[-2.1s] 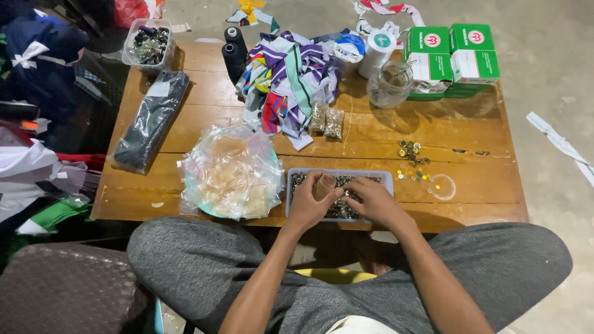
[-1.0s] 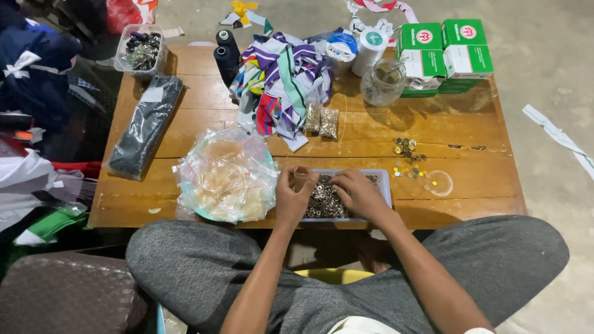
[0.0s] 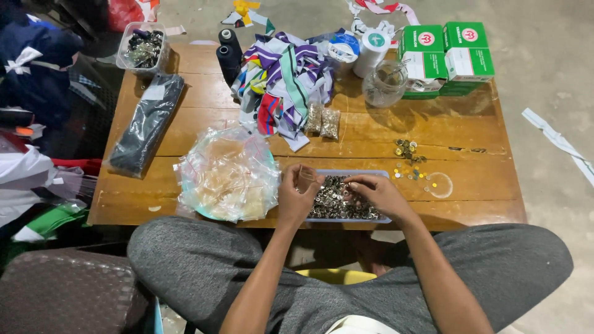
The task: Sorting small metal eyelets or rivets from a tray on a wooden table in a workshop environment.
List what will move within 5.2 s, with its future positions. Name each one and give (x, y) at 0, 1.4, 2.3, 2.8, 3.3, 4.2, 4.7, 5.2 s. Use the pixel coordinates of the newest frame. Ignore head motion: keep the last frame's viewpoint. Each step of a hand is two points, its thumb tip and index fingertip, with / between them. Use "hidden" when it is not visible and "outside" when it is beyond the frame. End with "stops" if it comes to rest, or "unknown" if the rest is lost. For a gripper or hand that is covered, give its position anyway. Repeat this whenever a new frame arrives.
small clear plastic bag: (304, 180) (328, 197) (305, 182) (310, 179) (306, 182) (334, 196) (299, 179) (291, 180)
left hand: (325, 177)/(309, 170) (341, 204)/(333, 188) (324, 180)/(311, 172) (328, 182)/(314, 170) (326, 180)/(312, 172) (344, 206)/(338, 186) (313, 171)/(307, 169) (304, 170)/(300, 171)
right hand: (352, 186)/(344, 181) (356, 191)/(353, 185) (346, 194)/(343, 189) (324, 195)/(324, 189) (338, 196)/(337, 192) (343, 193)/(340, 188) (328, 201)/(318, 189) (331, 199)/(325, 193)

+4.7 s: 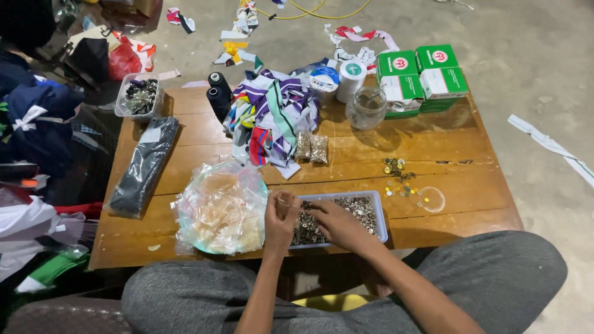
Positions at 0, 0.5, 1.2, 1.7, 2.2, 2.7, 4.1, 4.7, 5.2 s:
small clear plastic bag: (287, 207) (279, 208) (321, 214) (306, 212) (305, 215) (308, 218) (315, 215) (319, 215) (320, 220)
left hand: (299, 198)/(294, 196) (291, 198)/(288, 199) (332, 220)/(323, 206) (319, 211)/(313, 206) (319, 211)/(313, 209) (321, 216)/(315, 213) (328, 211)/(320, 205) (331, 213)/(325, 208) (327, 225)/(324, 211)
right hand: (320, 225)/(309, 213) (322, 223)/(316, 217) (337, 213)/(335, 201) (347, 210)/(343, 200) (331, 212)/(328, 205) (332, 207)/(336, 213) (341, 215)/(334, 206) (337, 212)/(336, 213) (347, 207)/(334, 201)

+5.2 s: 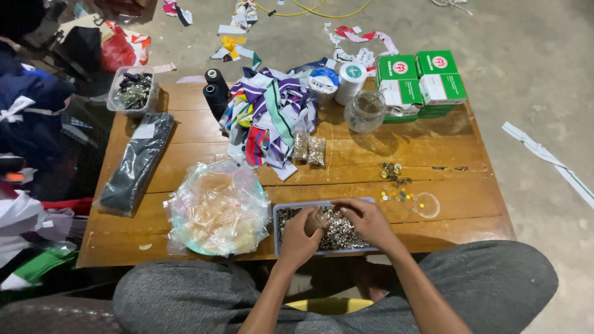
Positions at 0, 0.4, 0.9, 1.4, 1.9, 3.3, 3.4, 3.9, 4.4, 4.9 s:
small clear plastic bag: (316, 222) (305, 220) (319, 224) (320, 225) (327, 225) (329, 223) (327, 224) (317, 223) (309, 222) (301, 222)
left hand: (324, 227)/(321, 213) (317, 218)/(312, 211) (331, 225)/(328, 214) (328, 229)/(326, 218) (329, 236)/(326, 225) (324, 233)/(327, 226) (336, 241)/(327, 219) (316, 216)/(316, 218) (332, 226)/(317, 215) (318, 220)/(309, 217)
right hand: (344, 210)/(331, 203) (343, 220)/(337, 213) (340, 217)/(340, 211) (325, 229)/(323, 227) (340, 218)/(336, 214) (340, 219)/(338, 217) (338, 221)/(337, 219) (351, 204)/(346, 200) (336, 225)/(335, 220) (332, 220)/(332, 216)

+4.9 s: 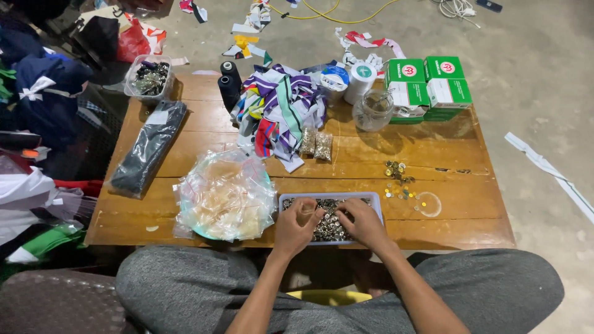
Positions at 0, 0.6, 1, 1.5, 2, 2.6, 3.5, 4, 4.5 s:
small clear plastic bag: (307, 212) (312, 211) (313, 213) (310, 213) (324, 216) (328, 213) (317, 213) (317, 212) (315, 217)
left hand: (324, 209)/(316, 207) (328, 210)/(321, 208) (330, 212)/(321, 209) (325, 213)/(321, 213) (339, 216)/(333, 213) (339, 227)/(332, 213) (331, 214)/(326, 210) (331, 214)/(327, 210) (328, 219)/(323, 214)
right hand: (337, 214)/(337, 210) (344, 204)/(338, 201) (336, 218)/(333, 212) (341, 212)/(337, 205) (348, 210)/(344, 202) (340, 210)/(341, 204) (338, 209)/(339, 204) (343, 210)/(343, 202) (347, 214)/(344, 206)

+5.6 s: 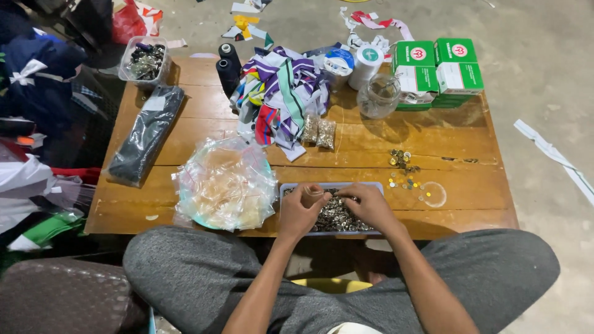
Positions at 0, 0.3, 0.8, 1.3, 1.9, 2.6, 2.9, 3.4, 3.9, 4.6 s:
small clear plastic bag: (313, 196) (313, 197) (330, 202) (321, 207) (323, 204) (310, 195) (307, 197) (311, 197) stops
left hand: (331, 193)/(320, 192) (331, 198)/(322, 196) (337, 209)/(332, 202) (338, 215)/(328, 205) (332, 215)/(327, 203) (328, 193)/(317, 190) (324, 195)/(314, 193) (327, 197)/(317, 195) (332, 196)/(324, 194) (332, 197)/(323, 195)
right hand: (345, 201)/(336, 195) (346, 197)/(341, 189) (342, 197)/(337, 188) (352, 200)/(351, 187) (338, 202)/(333, 194) (331, 219)/(332, 191) (337, 210)/(330, 196) (338, 209)/(329, 194) (352, 202)/(341, 192) (349, 208)/(343, 198)

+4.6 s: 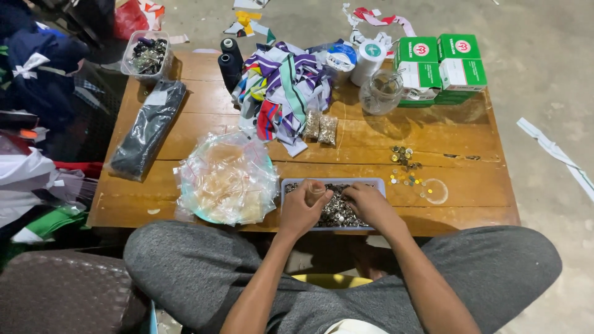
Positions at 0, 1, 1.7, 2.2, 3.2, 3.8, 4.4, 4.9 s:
small clear plastic bag: (315, 193) (320, 193) (317, 197) (319, 197) (322, 203) (324, 198) (323, 190) (319, 193)
left hand: (332, 193)/(324, 192) (338, 194)/(328, 190) (336, 198)/(326, 195) (336, 199)/(327, 195) (339, 207)/(330, 198) (340, 208)/(333, 188) (334, 202)/(328, 179) (334, 197)/(324, 195)
right hand: (350, 205)/(343, 195) (362, 195)/(352, 184) (345, 203)/(341, 197) (351, 204)/(351, 195) (359, 202)/(359, 198) (361, 185)/(355, 181) (343, 208)/(338, 202) (348, 197)/(344, 191)

